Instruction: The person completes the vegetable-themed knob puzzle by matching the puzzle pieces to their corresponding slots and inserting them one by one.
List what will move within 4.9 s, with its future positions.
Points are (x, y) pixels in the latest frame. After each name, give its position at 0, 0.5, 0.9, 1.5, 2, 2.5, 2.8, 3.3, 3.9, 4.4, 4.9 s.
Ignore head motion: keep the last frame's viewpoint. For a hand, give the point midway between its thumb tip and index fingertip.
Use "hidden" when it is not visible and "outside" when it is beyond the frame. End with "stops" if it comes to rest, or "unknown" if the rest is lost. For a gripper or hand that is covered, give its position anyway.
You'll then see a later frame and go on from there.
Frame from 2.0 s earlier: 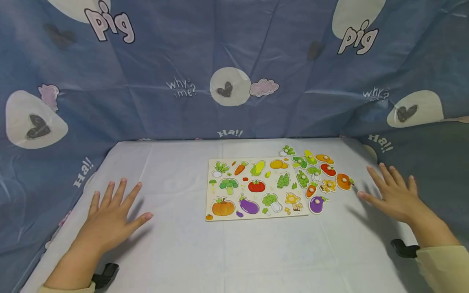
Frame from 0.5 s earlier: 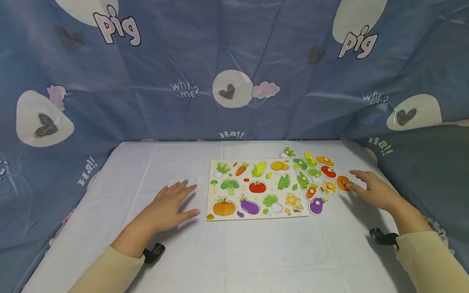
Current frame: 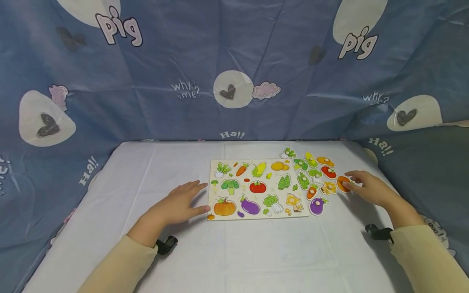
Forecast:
orange pumpkin puzzle piece: (344, 184) (344, 184) (344, 184) (344, 184) (344, 184) (344, 183) (344, 183) (344, 181) (327, 178) (307, 181) (282, 187)
right hand: (338, 181) (336, 181) (336, 180) (336, 182) (337, 183) (337, 183) (337, 182) (337, 180) (321, 178) (300, 180) (276, 187)

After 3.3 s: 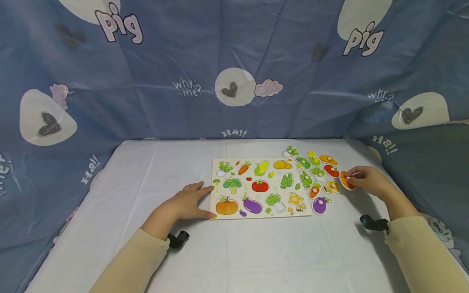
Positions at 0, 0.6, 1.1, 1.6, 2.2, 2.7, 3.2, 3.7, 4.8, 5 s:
orange pumpkin puzzle piece: (347, 180) (331, 177) (309, 180) (284, 186) (264, 192) (248, 200) (235, 203) (227, 206) stops
right hand: (340, 179) (324, 177) (303, 179) (279, 187) (259, 193) (241, 200) (228, 203) (222, 206) stops

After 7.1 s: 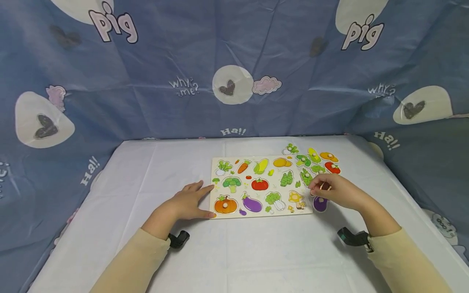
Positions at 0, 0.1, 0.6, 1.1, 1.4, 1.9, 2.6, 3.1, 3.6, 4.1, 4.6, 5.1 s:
purple eggplant puzzle piece: (320, 203) (320, 203) (320, 203) (320, 204) (319, 203) (319, 204) (320, 202) (305, 201) (290, 200) (275, 202) (263, 202) (254, 204)
right hand: (306, 192) (309, 194) (315, 198) (314, 201) (313, 201) (314, 202) (313, 199) (299, 199) (283, 198) (269, 200) (257, 202) (249, 203)

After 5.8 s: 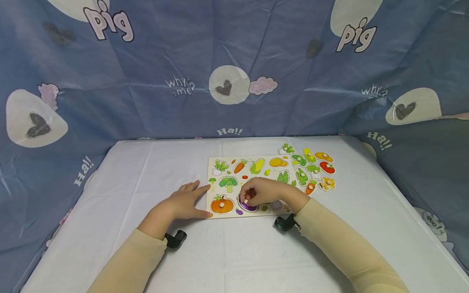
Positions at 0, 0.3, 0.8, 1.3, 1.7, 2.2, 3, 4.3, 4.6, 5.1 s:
right hand: (241, 204) (241, 205) (241, 205) (241, 205) (250, 201) (274, 191) (304, 188) stops

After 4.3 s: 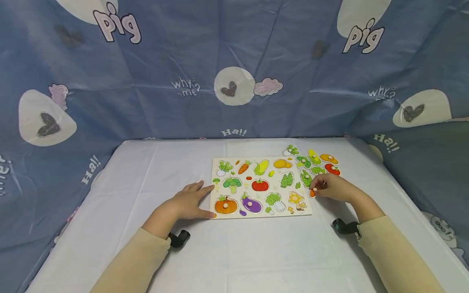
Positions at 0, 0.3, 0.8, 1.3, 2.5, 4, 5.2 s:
orange carrot puzzle piece: (314, 190) (314, 190) (315, 190) (307, 185) (267, 170) (241, 169) (243, 168)
right hand: (307, 193) (308, 193) (309, 191) (302, 187) (262, 171) (236, 169) (239, 168)

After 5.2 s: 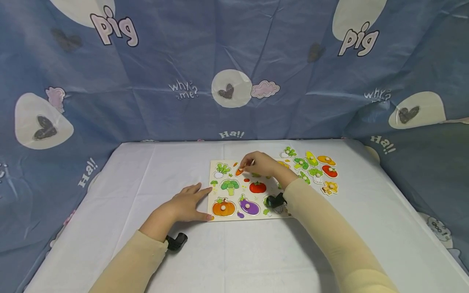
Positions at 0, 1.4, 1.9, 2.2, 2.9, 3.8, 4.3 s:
right hand: (237, 169) (279, 176) (296, 180) (297, 179) (297, 179) (299, 180) (294, 179)

